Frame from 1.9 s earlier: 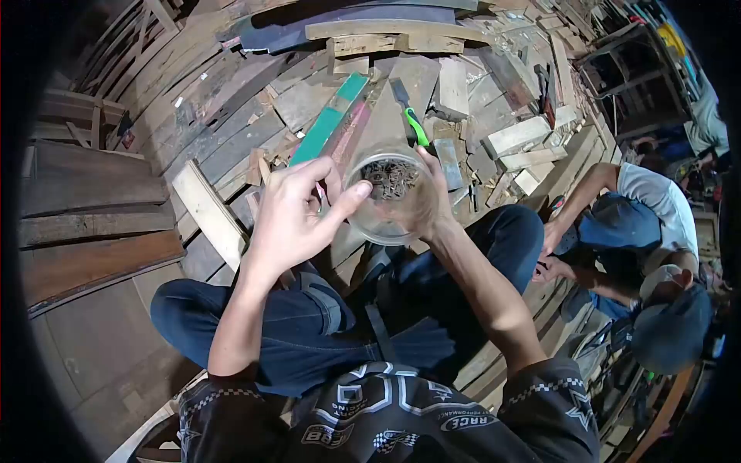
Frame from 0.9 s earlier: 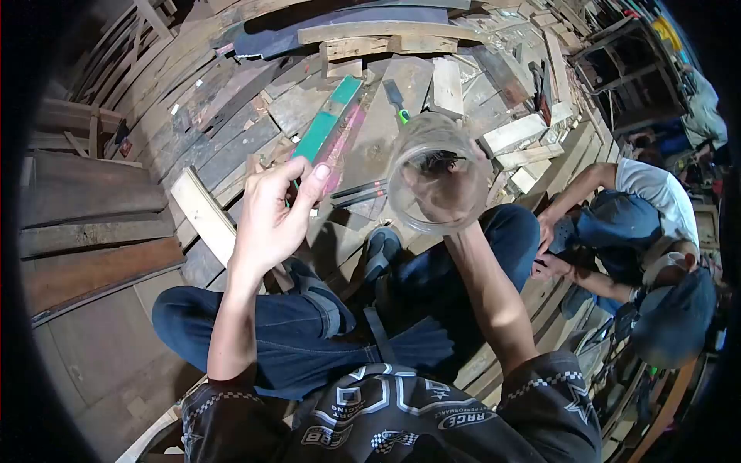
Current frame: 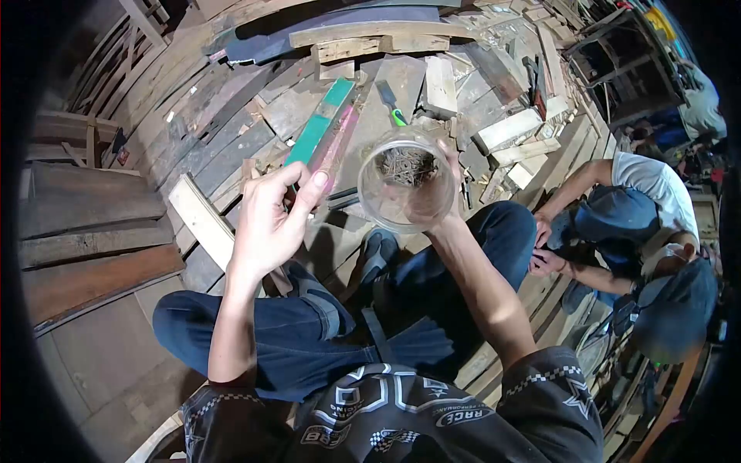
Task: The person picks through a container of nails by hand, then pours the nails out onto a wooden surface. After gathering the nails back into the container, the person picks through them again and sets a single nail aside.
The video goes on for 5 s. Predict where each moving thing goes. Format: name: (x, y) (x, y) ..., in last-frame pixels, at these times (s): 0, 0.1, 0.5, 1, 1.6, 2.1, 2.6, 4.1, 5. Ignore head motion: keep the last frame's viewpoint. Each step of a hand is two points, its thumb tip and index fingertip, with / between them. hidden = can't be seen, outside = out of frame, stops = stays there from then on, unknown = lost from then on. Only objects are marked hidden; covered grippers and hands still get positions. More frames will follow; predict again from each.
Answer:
clear plastic container of nails: (406, 179) (403, 178) (394, 181) (391, 185) (387, 189) (379, 195) (366, 207) (345, 228) (355, 220)
left hand: (321, 175)/(307, 202) (324, 176)/(309, 203) (332, 189)/(314, 209) (337, 196)/(317, 211) (350, 212)/(329, 223) (373, 238)/(373, 226) (364, 244)/(368, 224) (356, 231)/(358, 212) (353, 265)/(355, 248)
right hand: (446, 140)/(401, 139) (444, 140)/(399, 139) (436, 142)/(394, 143) (430, 145)/(387, 148) (426, 147)/(383, 152) (415, 149)/(369, 159) (393, 159)/(357, 173) (363, 178)/(342, 196) (377, 170)/(348, 185)

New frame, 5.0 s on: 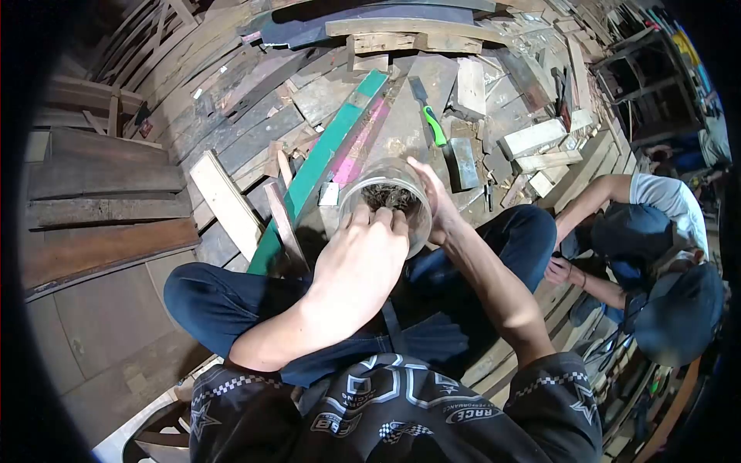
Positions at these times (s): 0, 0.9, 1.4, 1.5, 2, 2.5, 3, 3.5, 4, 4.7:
clear plastic container of nails: (386, 206) (374, 214) (372, 216) (371, 216) (388, 211) (380, 220) (376, 226) stops
left hand: (385, 247)/(389, 230) (377, 228)/(377, 214) (388, 234)/(378, 217) (385, 235)/(374, 222) (379, 262)/(390, 230) (375, 247)/(376, 224) (376, 253)/(378, 230) (376, 249)/(381, 228) (378, 231)/(381, 222) (388, 234)/(390, 207)
right hand: (412, 159)/(381, 171) (402, 165)/(375, 184) (397, 170)/(373, 185) (396, 171)/(373, 185) (404, 165)/(374, 178) (397, 170)/(368, 184) (389, 176)/(364, 194) stops

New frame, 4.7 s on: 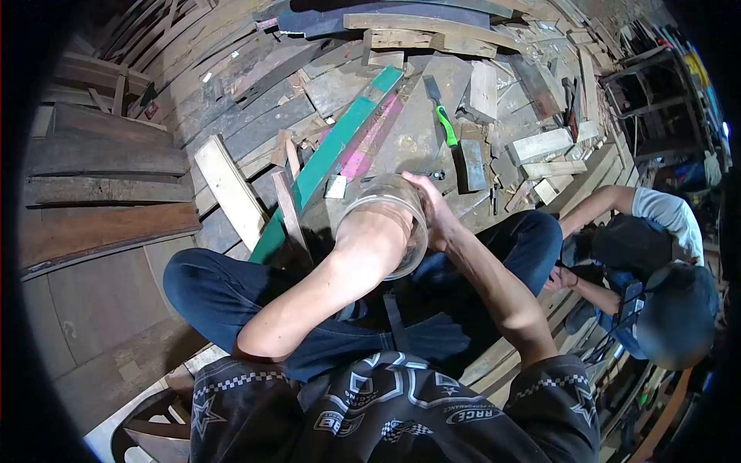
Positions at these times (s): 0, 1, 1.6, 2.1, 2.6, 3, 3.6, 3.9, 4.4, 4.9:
clear plastic container of nails: (383, 222) (382, 219) (374, 211) (374, 211) (382, 208) (386, 198) (398, 187) (399, 185) (401, 179) (415, 183)
left hand: (403, 231)/(405, 203) (407, 214)/(409, 196) (406, 202)/(403, 200) (406, 202)/(398, 192) (398, 217)/(398, 212) (411, 211)/(413, 195) (416, 192)/(410, 190) (422, 180)/(416, 180) (418, 184)/(413, 181) (428, 184)/(428, 178)
right hand: (405, 175)/(382, 192) (410, 169)/(387, 184) (412, 172)/(386, 190) (414, 173)/(386, 185) (420, 166)/(391, 182) (431, 162)/(396, 179) (440, 156)/(405, 173) (443, 156)/(405, 175) (445, 157)/(404, 172) (459, 155)/(408, 159)

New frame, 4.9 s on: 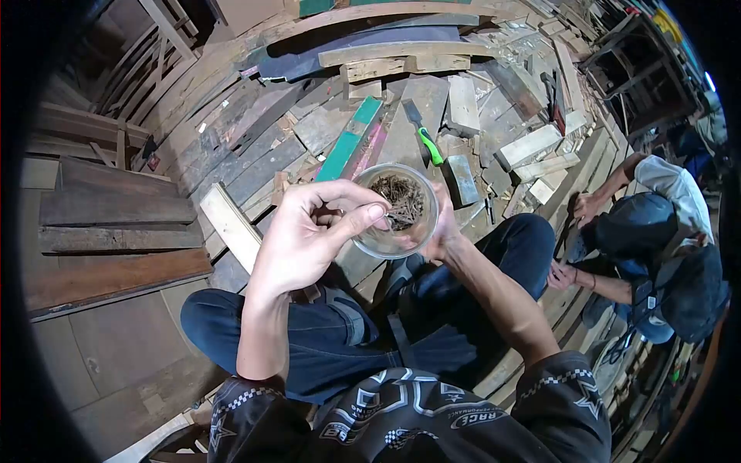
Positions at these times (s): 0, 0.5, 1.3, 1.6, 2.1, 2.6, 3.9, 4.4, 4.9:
clear plastic container of nails: (394, 208) (395, 207) (396, 214) (396, 214) (392, 218) (382, 226) (366, 233) (371, 221) (413, 167)
left hand: (380, 211)/(384, 206) (385, 225)/(387, 206) (376, 242)/(377, 212) (359, 223)/(359, 202) (349, 211)/(350, 197) (399, 252)/(399, 234) (384, 221)/(380, 214) (394, 218)/(386, 201) (295, 171)/(301, 180)
right hand: (429, 176)/(385, 187) (431, 175)/(387, 187) (432, 176)/(386, 187) (432, 174)/(388, 179) (429, 179)/(386, 186) (419, 186)/(387, 193) (399, 198)/(382, 212) (405, 194)/(386, 211) (463, 158)/(433, 175)

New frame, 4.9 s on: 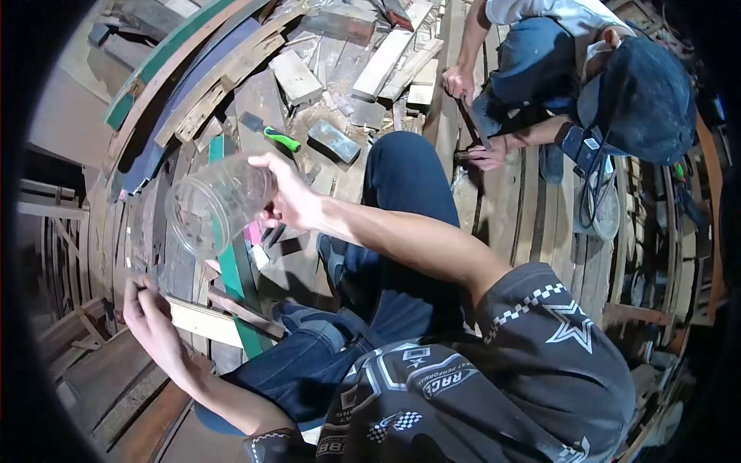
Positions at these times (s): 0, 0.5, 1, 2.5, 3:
clear plastic container of nails: (220, 204) (149, 247) (166, 222) (314, 310) (441, 308)
left hand: (147, 286)/(155, 288) (403, 164)/(399, 160) (433, 173)/(430, 168) (349, 328)/(279, 273) (321, 354)/(274, 295)
right hand: (253, 157)/(246, 191) (198, 176)/(178, 213) (218, 155)/(193, 192) (350, 355)/(340, 262) (431, 343)/(473, 253)

